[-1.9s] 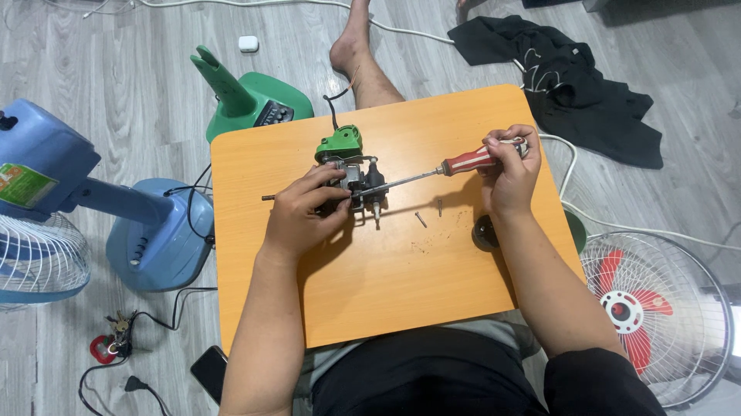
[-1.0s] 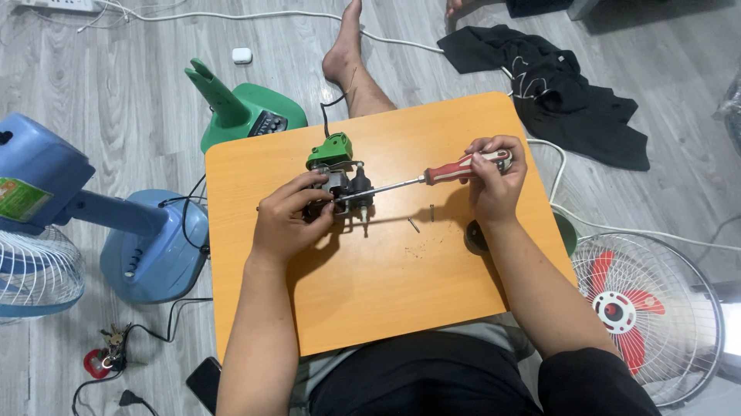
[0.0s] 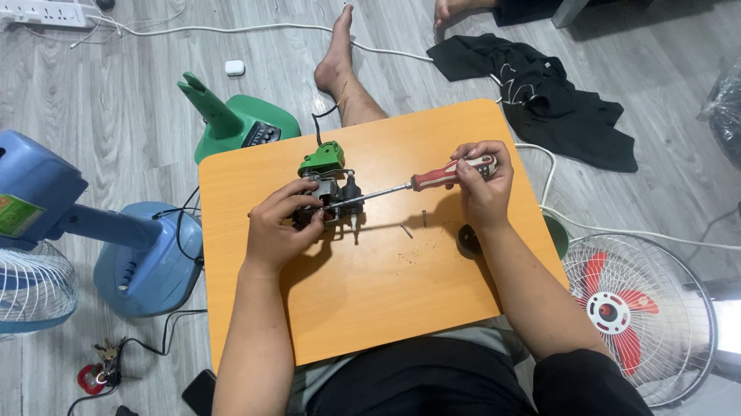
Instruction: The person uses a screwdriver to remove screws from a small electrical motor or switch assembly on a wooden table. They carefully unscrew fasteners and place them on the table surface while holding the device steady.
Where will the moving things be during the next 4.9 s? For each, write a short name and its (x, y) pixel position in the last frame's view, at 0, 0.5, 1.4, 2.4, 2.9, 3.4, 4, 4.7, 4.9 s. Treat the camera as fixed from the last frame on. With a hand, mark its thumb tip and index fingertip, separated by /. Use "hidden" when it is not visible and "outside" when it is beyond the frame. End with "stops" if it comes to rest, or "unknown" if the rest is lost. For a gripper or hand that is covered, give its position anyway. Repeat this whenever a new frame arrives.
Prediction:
red and white handled screwdriver: (420, 181) (405, 186) (418, 177) (415, 178) (418, 177) (419, 176) (415, 178) (411, 181) (409, 181)
fan motor with green bracket: (325, 193) (318, 187) (315, 185) stops
left hand: (320, 211)/(319, 204) (313, 202)/(314, 197) (312, 199)/(311, 194) (313, 200)/(312, 195) (312, 201)/(311, 196) (312, 200)/(311, 197) (311, 201)/(310, 197) stops
right hand: (462, 160)/(476, 154) (448, 169)/(456, 166) (458, 154)/(472, 153) (456, 155)/(469, 154) (460, 154)/(473, 154) (461, 153)/(474, 153) (456, 158)/(471, 151) (463, 157)/(451, 151) (448, 182)/(466, 141)

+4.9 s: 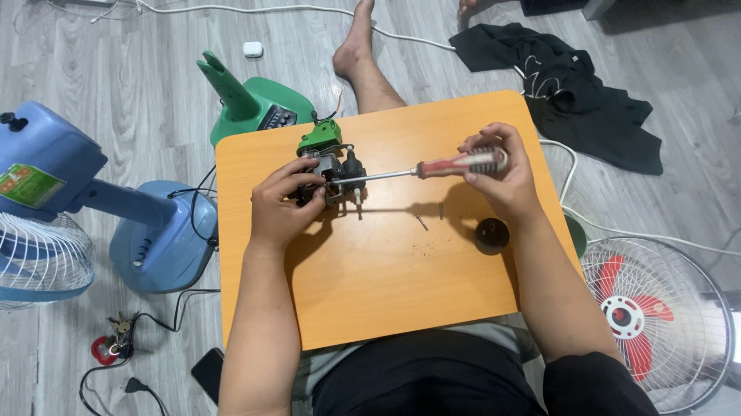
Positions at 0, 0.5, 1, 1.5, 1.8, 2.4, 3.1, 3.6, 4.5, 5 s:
red and white handled screwdriver: (425, 170) (425, 168) (423, 168) (424, 170) (425, 171) (460, 138) (471, 134) (470, 138) (460, 142) (453, 142)
left hand: (321, 190)/(322, 181) (321, 191)/(322, 183) (321, 193)/(323, 184) (324, 192)/(323, 182) (325, 192)/(325, 182) (340, 185)/(342, 181) (346, 189)/(357, 180) (408, 225)/(409, 225) (409, 234)/(405, 231) (324, 189)/(304, 158)
right hand: (465, 172)/(487, 131) (463, 171)/(481, 139) (474, 154)/(475, 138) (463, 166)/(478, 149) (468, 155)/(472, 141) (511, 135)/(518, 127) (520, 134)/(520, 131) (520, 134)/(520, 132) (513, 134)/(513, 134) (507, 131)/(508, 131)

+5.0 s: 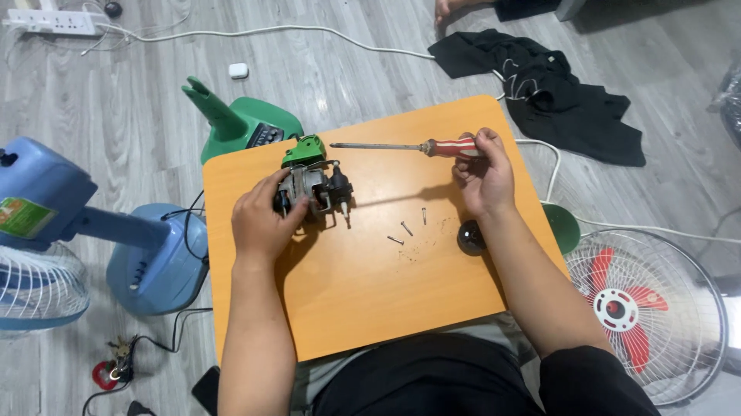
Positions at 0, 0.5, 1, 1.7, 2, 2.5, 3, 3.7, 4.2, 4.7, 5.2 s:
red and white handled screwdriver: (432, 148) (419, 157) (414, 172) (413, 172) (413, 172) (413, 173) (410, 173) stops
fan motor with green bracket: (307, 186) (304, 189) (315, 216) stops
left hand: (308, 201)/(288, 172) (315, 209)/(287, 174) (327, 245)/(307, 201) (329, 246)/(319, 196) (328, 245)/(319, 195) (326, 241)/(318, 194) (325, 240)/(317, 194) (324, 242)/(317, 195) stops
right hand: (482, 135)/(484, 135) (466, 139)/(473, 136) (456, 144)/(467, 142) (455, 145)/(466, 143) (454, 147)/(465, 144) (454, 147)/(465, 145) (452, 148)/(463, 145) (449, 149)/(460, 145) (450, 151)/(461, 146) (446, 157)/(449, 157) (447, 158)/(450, 148)

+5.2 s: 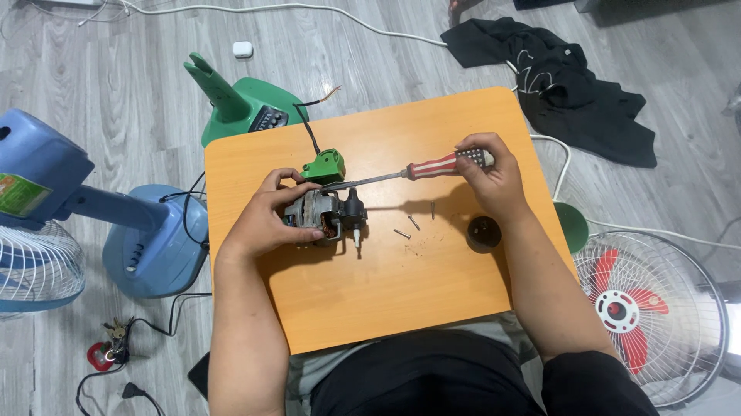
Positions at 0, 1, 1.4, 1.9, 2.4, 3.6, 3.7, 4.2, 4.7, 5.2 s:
right hand: (459, 154)/(462, 143) (466, 176)/(484, 175) (478, 140)/(466, 141) (486, 143)/(479, 129) (462, 157)/(470, 138) (464, 160)/(468, 143) (458, 176)/(473, 170) (464, 161)/(478, 129) (456, 172)/(479, 135) (470, 159)/(470, 150)

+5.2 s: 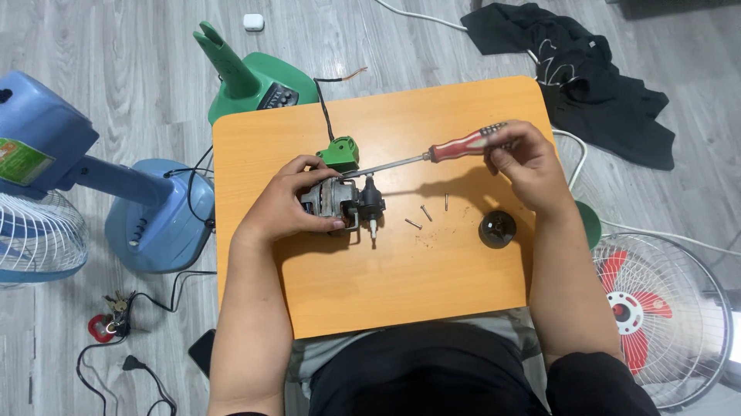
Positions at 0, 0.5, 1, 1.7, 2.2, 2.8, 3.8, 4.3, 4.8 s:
red and white handled screwdriver: (438, 153) (439, 157) (436, 157) (443, 161) (438, 160) (440, 158) (442, 158) (444, 171) (440, 160)
right hand: (492, 150)/(493, 141) (494, 141)/(508, 116) (484, 149)/(481, 130) (485, 155)/(503, 123) (481, 162)/(495, 134) (476, 159)/(500, 123) (494, 136)/(501, 116) (488, 173)/(522, 169) (491, 142)/(498, 117)

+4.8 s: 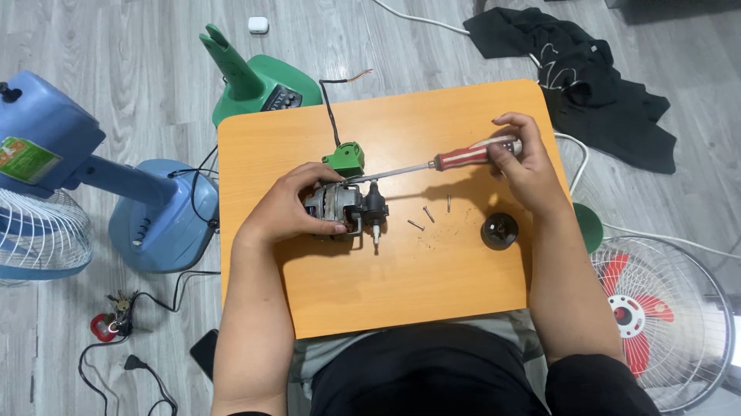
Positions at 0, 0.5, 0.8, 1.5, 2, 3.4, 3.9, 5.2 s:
right hand: (494, 144)/(500, 120) (505, 129)/(502, 124) (494, 149)/(519, 117) (495, 156)/(504, 131) (488, 152)/(507, 112) (494, 141)/(491, 133) (490, 144)/(495, 132) (473, 159)/(494, 130)

